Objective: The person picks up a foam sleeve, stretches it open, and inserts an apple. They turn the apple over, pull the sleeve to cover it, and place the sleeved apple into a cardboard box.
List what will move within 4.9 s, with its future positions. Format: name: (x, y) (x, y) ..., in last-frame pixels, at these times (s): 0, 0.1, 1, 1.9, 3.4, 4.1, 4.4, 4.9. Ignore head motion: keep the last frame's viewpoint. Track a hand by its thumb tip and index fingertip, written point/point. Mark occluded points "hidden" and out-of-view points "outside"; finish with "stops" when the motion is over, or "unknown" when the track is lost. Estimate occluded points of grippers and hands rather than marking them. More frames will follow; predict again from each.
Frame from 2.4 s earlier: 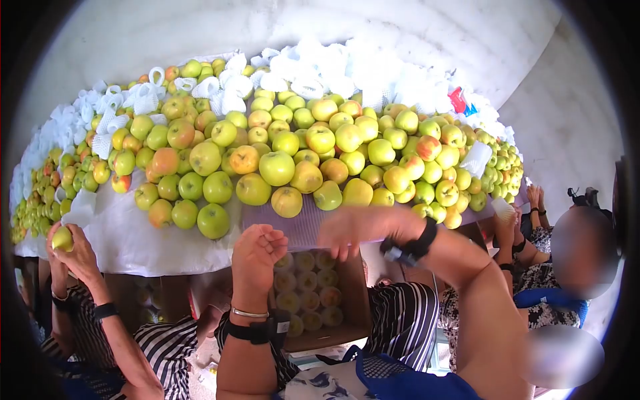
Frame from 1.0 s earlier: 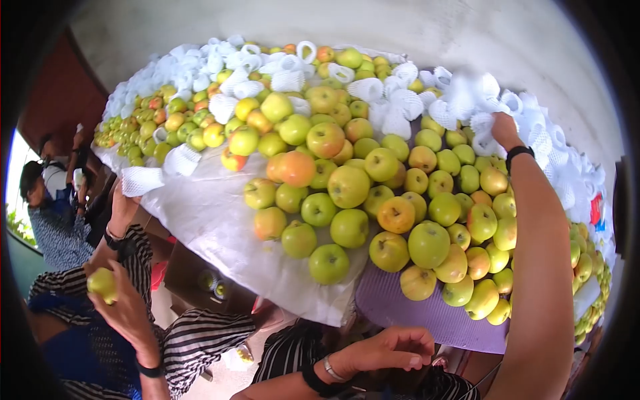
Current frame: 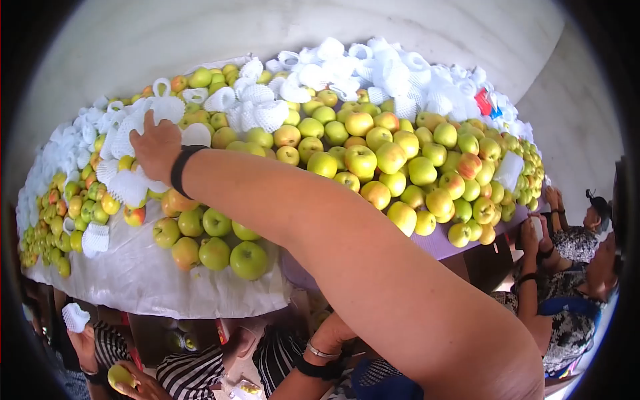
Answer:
white foam net sleeve: hidden hidden hidden (381, 72) (315, 161) (351, 272) (358, 267) (369, 268)
bunch of white foam sleeves: (135, 145) (133, 156) (157, 171) stops
left hand: (387, 304)/(391, 286) (383, 304)/(387, 286) (399, 317)/(398, 305) (398, 306)/(398, 290) (315, 281)/(318, 252) (345, 278)/(343, 256) (347, 275)/(352, 253) (361, 270)/(365, 257)
right hand: (146, 154)/(144, 141) (145, 154)/(143, 142) (411, 69)/(445, 51) (392, 87)/(395, 81) (346, 190)/(349, 171) (371, 277)/(365, 258) (383, 261)/(371, 250) (381, 254)/(373, 248)

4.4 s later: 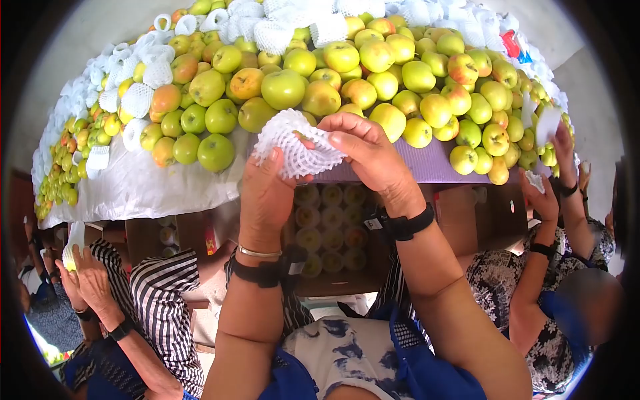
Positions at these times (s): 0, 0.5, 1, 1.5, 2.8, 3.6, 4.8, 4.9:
white foam net sleeve: (297, 145) (319, 154) (333, 155) (341, 156) (347, 166) (320, 172) (304, 200) (306, 204)
left hand: (274, 147)/(291, 129) (299, 148)/(313, 139) (316, 164)/(318, 142) (303, 151)/(314, 137) (310, 164)/(316, 137) (312, 161)/(302, 148) (293, 153)/(307, 165) (297, 157)/(311, 179)
right hand: (330, 142)/(320, 131) (339, 142)/(331, 135) (340, 149)/(334, 127) (349, 148)/(338, 132) (370, 129)/(352, 131) (311, 214)/(332, 142) (295, 221)/(297, 217) (290, 215)/(295, 213)

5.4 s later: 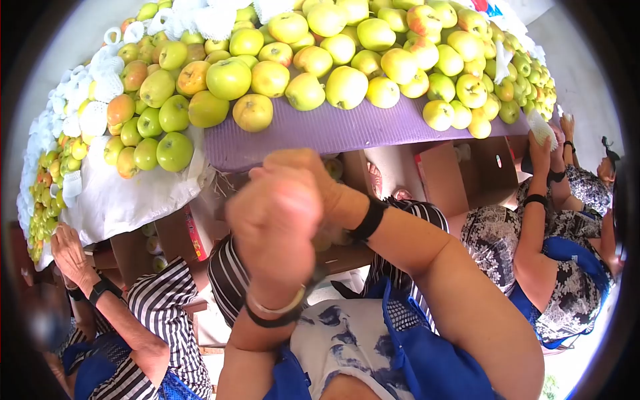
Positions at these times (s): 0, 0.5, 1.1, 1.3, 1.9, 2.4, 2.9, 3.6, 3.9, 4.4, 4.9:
white foam net sleeve: (265, 188) (262, 190) (278, 158) (271, 166) (197, 137) (197, 136) (201, 130) (178, 140) (200, 129) (209, 116) (217, 112)
green apple: (305, 92) (305, 92) (305, 92) (305, 92) (305, 92) (295, 106) (290, 126) (285, 107) (275, 110) (258, 185) (273, 108)
left hand: (250, 184)/(285, 226) (170, 174)/(236, 180) (254, 173)/(259, 134) (251, 177)/(256, 142) (163, 159)/(176, 140) (166, 157)/(174, 140) (178, 151)/(183, 135) (175, 147)/(167, 153) (201, 138)/(194, 141) (221, 133)/(205, 141) (239, 139)/(226, 132)
right hand: (259, 193)/(270, 184) (271, 198)/(273, 185) (285, 185)/(284, 175) (285, 187)/(286, 176) (307, 112)/(312, 86) (302, 120)/(305, 91) (287, 137)/(294, 102) (293, 94)/(273, 92) (293, 91)/(259, 89) (282, 227)/(228, 149) (279, 129)/(259, 83)

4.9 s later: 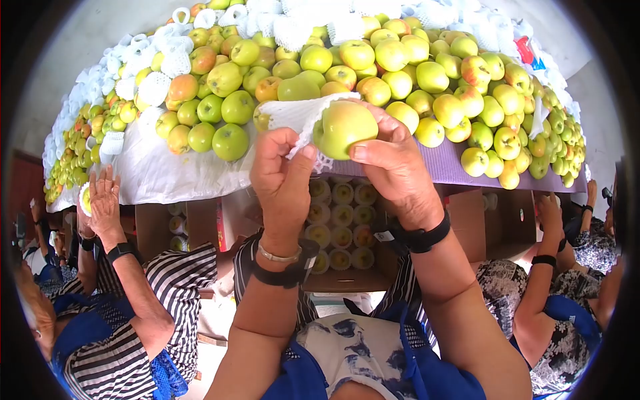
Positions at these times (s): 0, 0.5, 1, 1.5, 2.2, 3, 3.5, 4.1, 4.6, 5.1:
white foam net sleeve: (298, 120) (328, 111) (320, 113) (332, 120) (317, 119) (343, 138) (342, 143) (307, 125) (300, 139) (341, 148)
green apple: (345, 130) (354, 119) (328, 129) (341, 130) (319, 134) (336, 151) (341, 151) (312, 130) (305, 135) (353, 145)
left hand: (310, 148)/(300, 139) (328, 161)/(321, 155) (318, 152)/(297, 120) (321, 154)/(306, 135) (313, 142)/(306, 113) (320, 147)/(319, 122) (333, 153)/(327, 125) (287, 144)/(294, 117) (270, 143)/(290, 115) (308, 144)/(327, 119)
right hand: (353, 150)/(338, 106) (336, 144)/(368, 98) (334, 156)/(350, 106) (336, 157)/(352, 109) (326, 165)/(333, 118) (374, 117)/(378, 117) (355, 128)/(356, 115) (309, 166)/(304, 149) (324, 155)/(336, 136) (359, 118)/(359, 122)

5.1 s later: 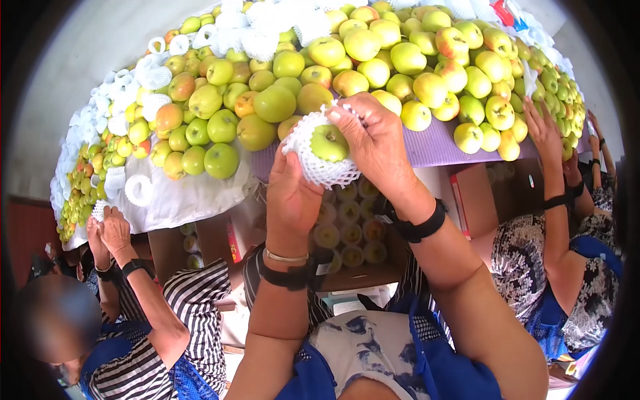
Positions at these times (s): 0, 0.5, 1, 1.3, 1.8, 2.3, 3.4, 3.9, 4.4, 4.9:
white foam net sleeve: (322, 148) (321, 152) (296, 153) (301, 150) (342, 150) (363, 264) hidden (343, 186) hidden hidden
green apple: (327, 144) (325, 150) (296, 146) (305, 143) (352, 147) (366, 264) hidden (342, 185) hidden hidden
left hand: (288, 151)/(305, 122) (287, 157)/(298, 124) (275, 153)/(295, 127) (265, 148)/(286, 121) (284, 142)/(292, 128) (223, 156)/(249, 141) (196, 189)/(224, 180) (213, 187)/(236, 181) (221, 174)/(235, 172) (218, 169)/(235, 168)
right hand: (332, 116)/(335, 119) (345, 104)/(335, 118) (326, 128)/(331, 123) (320, 178)/(314, 94) (344, 177)/(331, 128) (366, 285)/(351, 244) (328, 191)/(341, 171) (335, 194)/(345, 179) (339, 198)/(342, 185) (297, 199)/(302, 200)

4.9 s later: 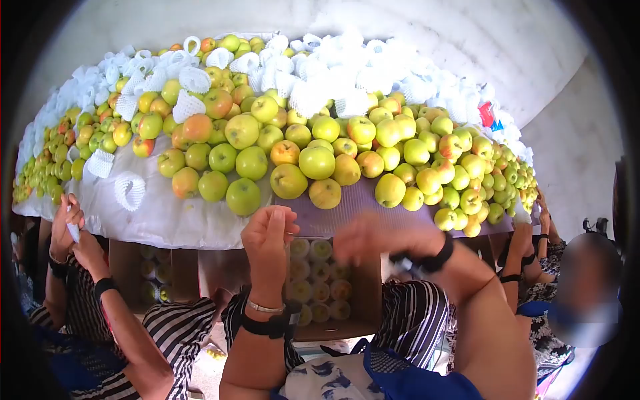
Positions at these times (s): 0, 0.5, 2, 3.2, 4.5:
white foam net sleeve: hidden (328, 85) (355, 222) (361, 225) hidden
left hand: (277, 209)/(289, 212) (286, 203)/(297, 207) (341, 212)/(343, 200) (360, 218)/(355, 204) (413, 266)/(385, 278)
right hand: (344, 253)/(344, 255) (338, 87)/(336, 85) (371, 226)/(368, 208) (352, 264)/(366, 205) (326, 254)/(338, 252)

